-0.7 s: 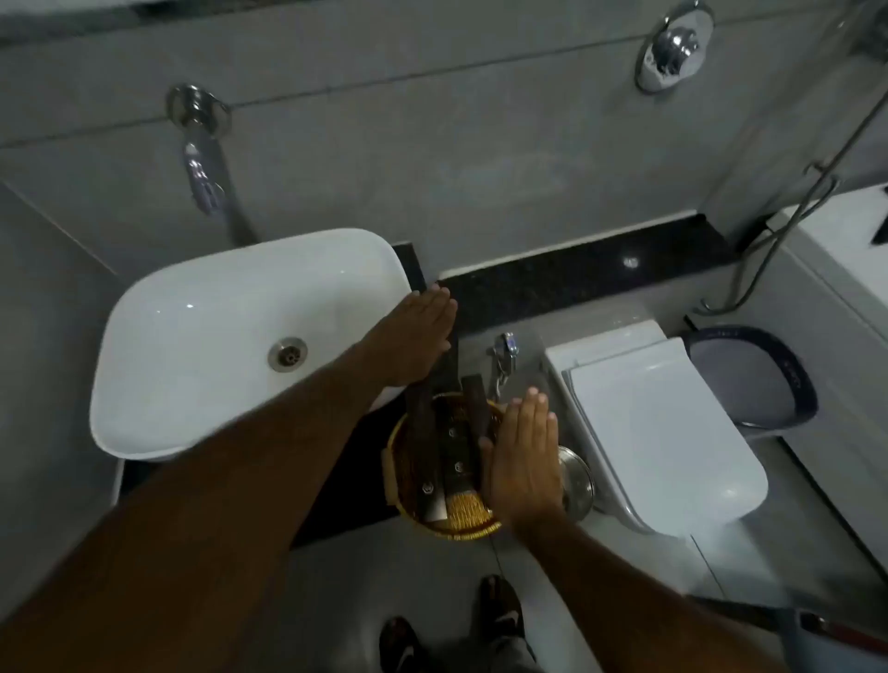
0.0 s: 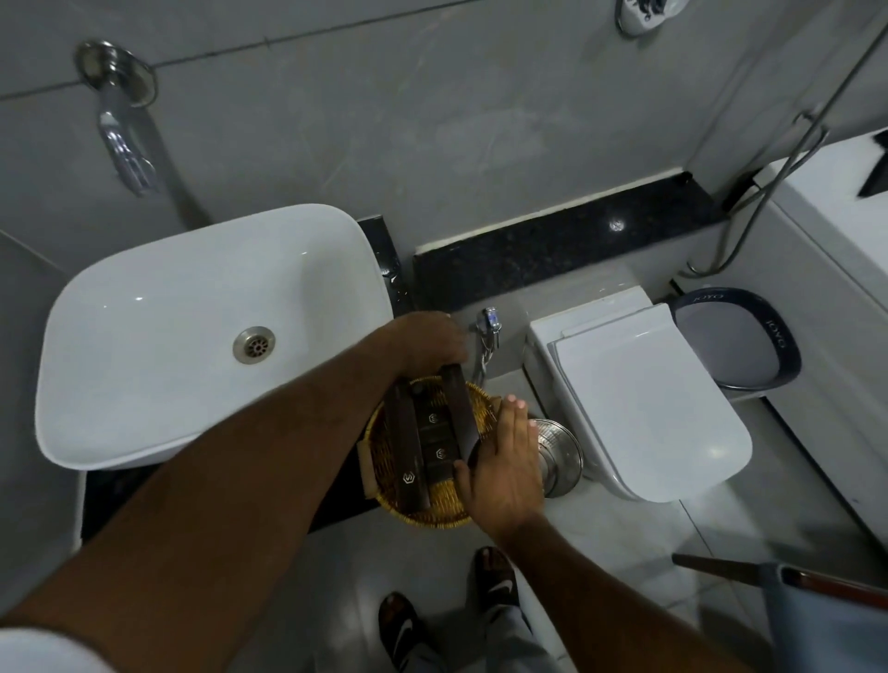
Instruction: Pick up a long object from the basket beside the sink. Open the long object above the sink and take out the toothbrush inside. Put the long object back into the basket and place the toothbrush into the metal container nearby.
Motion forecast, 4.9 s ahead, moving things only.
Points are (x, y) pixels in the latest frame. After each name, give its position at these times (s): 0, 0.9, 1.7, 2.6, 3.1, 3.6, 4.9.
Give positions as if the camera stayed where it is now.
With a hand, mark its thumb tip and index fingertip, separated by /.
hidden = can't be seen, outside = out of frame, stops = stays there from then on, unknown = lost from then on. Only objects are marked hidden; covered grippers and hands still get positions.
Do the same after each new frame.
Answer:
long dark brown box: (459, 409) outside outside outside outside (463, 202) (536, 467)
white toothbrush: hidden hidden hidden hidden hidden (292, 301) (550, 444)
small blue and white toothpaste packet: hidden hidden hidden hidden (38, 112) (260, 330) (543, 457)
left hand: (440, 368)/(453, 359) outside outside outside/(2, 76) (21, 123)/(29, 105) (232, 347)/(251, 352) (540, 464)/(544, 466)
right hand: (460, 456)/(489, 421) (252, 100)/(271, 71) (93, 115)/(137, 68) outside outside (481, 308)/(495, 282) (584, 494)/(582, 498)

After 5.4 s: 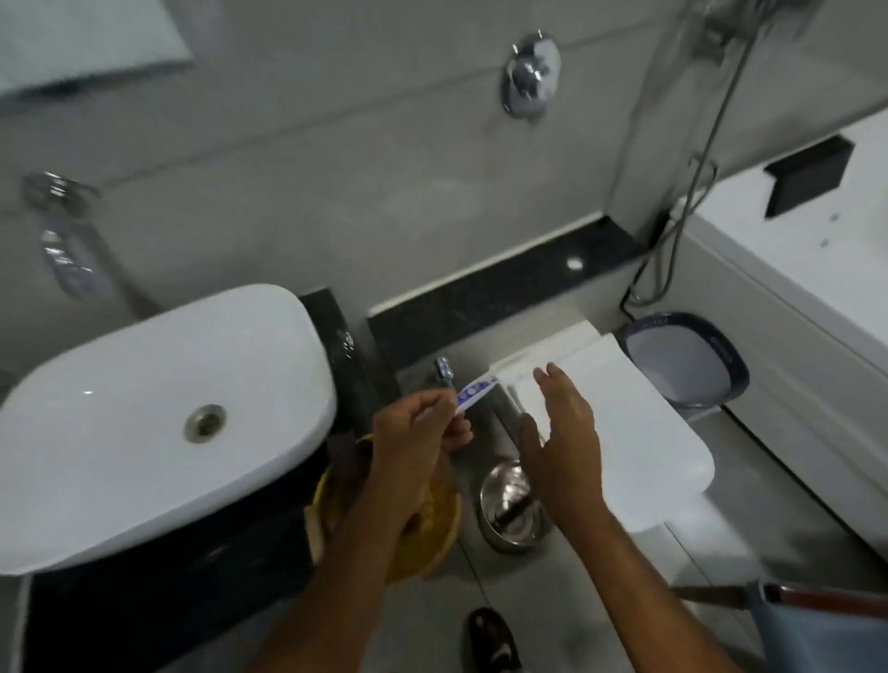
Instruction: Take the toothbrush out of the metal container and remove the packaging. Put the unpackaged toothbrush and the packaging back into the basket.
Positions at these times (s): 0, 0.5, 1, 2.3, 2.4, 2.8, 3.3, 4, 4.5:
white toothbrush: (484, 387) (319, 458) (412, 453) (402, 456) (399, 457) (394, 467) (393, 488) (403, 473) (402, 472)
small blue and white toothpaste packet: (470, 395) (287, 462) (290, 472) (301, 511) (301, 513) (305, 511) (368, 514) hidden hidden
left hand: (452, 398)/(458, 397) (260, 461)/(258, 425) (269, 485)/(280, 481) (280, 526)/(290, 517) (281, 528)/(291, 520) (284, 525)/(290, 515) (352, 497)/(359, 512) (370, 475)/(358, 450) (357, 512)/(331, 470)
right hand: (523, 421)/(537, 376) (325, 464)/(309, 460) (424, 493)/(412, 492) (406, 489)/(410, 487) (406, 490)/(414, 485) (414, 486)/(403, 485) (389, 542)/(392, 495) (422, 492)/(432, 466) (415, 503)/(428, 486)

